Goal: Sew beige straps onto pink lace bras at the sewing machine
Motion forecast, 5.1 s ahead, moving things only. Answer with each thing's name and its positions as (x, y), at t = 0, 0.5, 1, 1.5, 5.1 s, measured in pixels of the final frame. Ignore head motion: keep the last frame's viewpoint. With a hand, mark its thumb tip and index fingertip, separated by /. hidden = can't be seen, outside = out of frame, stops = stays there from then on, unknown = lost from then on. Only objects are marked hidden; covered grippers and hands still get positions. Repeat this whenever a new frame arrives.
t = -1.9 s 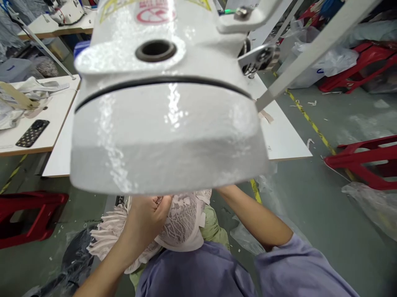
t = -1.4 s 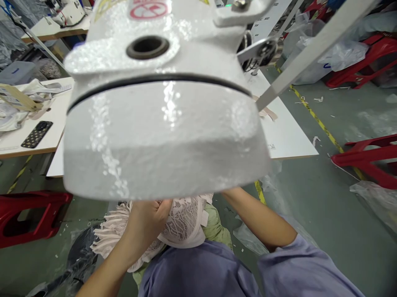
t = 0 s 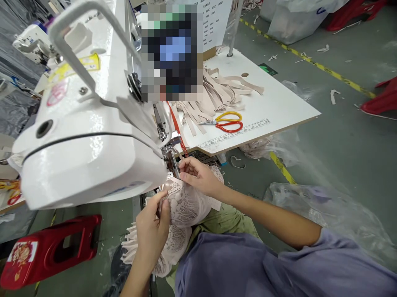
pink lace bra with beige strap: (186, 203) (199, 228) (203, 240) (215, 244) (182, 204)
left hand: (164, 202)/(166, 193) (186, 212)/(184, 207) (190, 217)/(191, 229) (202, 220)/(194, 233) (161, 198)/(167, 192)
right hand: (178, 175)/(180, 170) (189, 211)/(188, 211) (193, 221)/(197, 218) (188, 209)/(184, 211) (169, 161)/(167, 157)

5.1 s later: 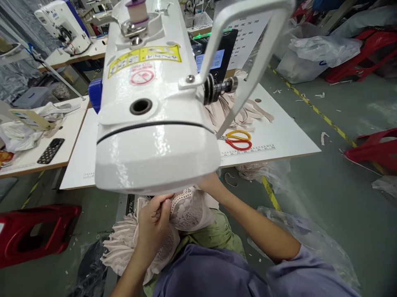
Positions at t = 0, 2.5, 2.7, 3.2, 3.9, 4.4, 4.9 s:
pink lace bra with beige strap: (188, 210) (203, 207) (198, 206) (193, 205) (192, 201) (216, 227) (218, 243)
left hand: (168, 200)/(173, 194) (186, 204)/(182, 186) (176, 199)/(168, 188) (179, 198)/(168, 191) (185, 197)/(165, 186) (187, 219)/(179, 208) (199, 233)/(198, 222)
right hand: (182, 164)/(179, 159) (182, 163)/(180, 160) (189, 166)/(187, 163) (190, 178)/(190, 175) (187, 185)/(192, 177) (206, 205)/(200, 206) (208, 227)/(201, 226)

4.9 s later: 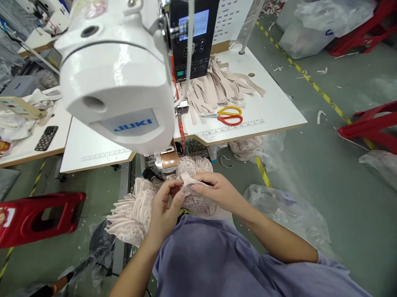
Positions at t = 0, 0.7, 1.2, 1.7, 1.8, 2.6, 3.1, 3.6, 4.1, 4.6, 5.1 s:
pink lace bra with beige strap: (198, 198) (179, 208) (168, 209) (170, 214) (169, 216) (172, 217) (172, 217) (172, 216) (180, 208) (178, 203) (179, 197)
red and yellow scissors: (226, 116) (224, 120) (244, 159) (205, 195) (205, 195) (210, 198) (211, 199) (232, 170) (226, 116) stops
left hand: (182, 191)/(183, 185) (169, 192)/(174, 198) (163, 193)/(165, 203) (166, 196)/(174, 198) (166, 197)/(174, 202) (170, 200)/(177, 207) (171, 201)/(177, 209) (170, 197)/(172, 208) (163, 191)/(170, 197) (37, 173)/(37, 176) (168, 185)/(169, 190)
right hand: (191, 186)/(185, 187) (224, 120)/(220, 116) (237, 165)/(234, 154) (204, 201)/(192, 192) (203, 200)/(191, 192) (209, 204)/(198, 198) (210, 205)/(200, 199) (226, 172)/(217, 163) (190, 209)/(192, 199) (216, 193)/(213, 196) (191, 186)/(189, 186)

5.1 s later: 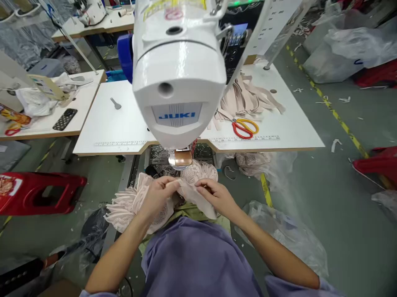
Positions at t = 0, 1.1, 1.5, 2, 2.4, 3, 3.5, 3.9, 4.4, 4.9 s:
pink lace bra with beige strap: (186, 195) (175, 187) (182, 187) (177, 184) (180, 183) (181, 183) (179, 182) (184, 182) (185, 177) (182, 179)
left hand: (178, 181)/(178, 185) (184, 182)/(187, 183) (192, 196)/(189, 209) (186, 183)/(188, 185) (191, 189)/(194, 185) (192, 190)/(191, 193) (186, 185)/(187, 188) (193, 192)/(195, 190) (196, 185)/(192, 189) (193, 180)/(191, 183)
right hand: (199, 187)/(196, 186) (188, 185)/(188, 187) (197, 200)/(194, 197) (196, 189)/(189, 187) (193, 188)/(192, 189) (194, 194)/(194, 195) (203, 186)/(200, 186) (202, 190)/(205, 192) (196, 185)/(196, 188) (197, 183)/(196, 186)

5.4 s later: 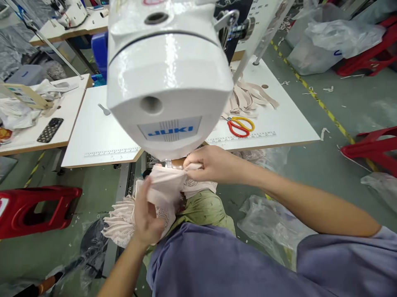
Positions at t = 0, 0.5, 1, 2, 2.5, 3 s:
pink lace bra with beige strap: (166, 188) (163, 178) (165, 174) (163, 174) (159, 172) (158, 173)
left hand: (166, 220)/(155, 178) (174, 190)/(180, 173) (181, 188)/(182, 166) (175, 186)/(182, 168) (173, 185)/(179, 168) (173, 186)/(178, 166)
right hand: (190, 176)/(189, 179) (188, 167)/(195, 172) (188, 163)/(186, 164) (206, 129)/(203, 122) (211, 44)/(218, 36) unknown

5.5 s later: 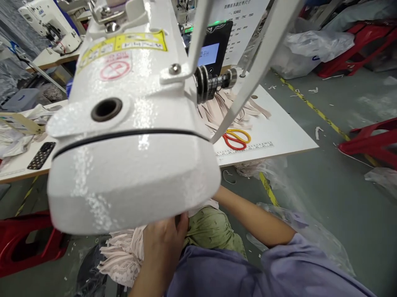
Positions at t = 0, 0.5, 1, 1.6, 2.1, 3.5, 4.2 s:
pink lace bra with beige strap: (195, 210) (193, 207) (184, 227) (182, 216) (180, 225) (175, 226) (174, 233)
red and yellow scissors: (234, 139) (234, 139) (234, 139) (234, 139) (234, 139) (207, 237) (206, 245)
left hand: (179, 211)/(170, 189) (179, 212)/(167, 190) (215, 249)/(197, 224) (192, 224)/(192, 241) (183, 227)/(188, 239) (179, 222)/(183, 232) (173, 222)/(176, 233)

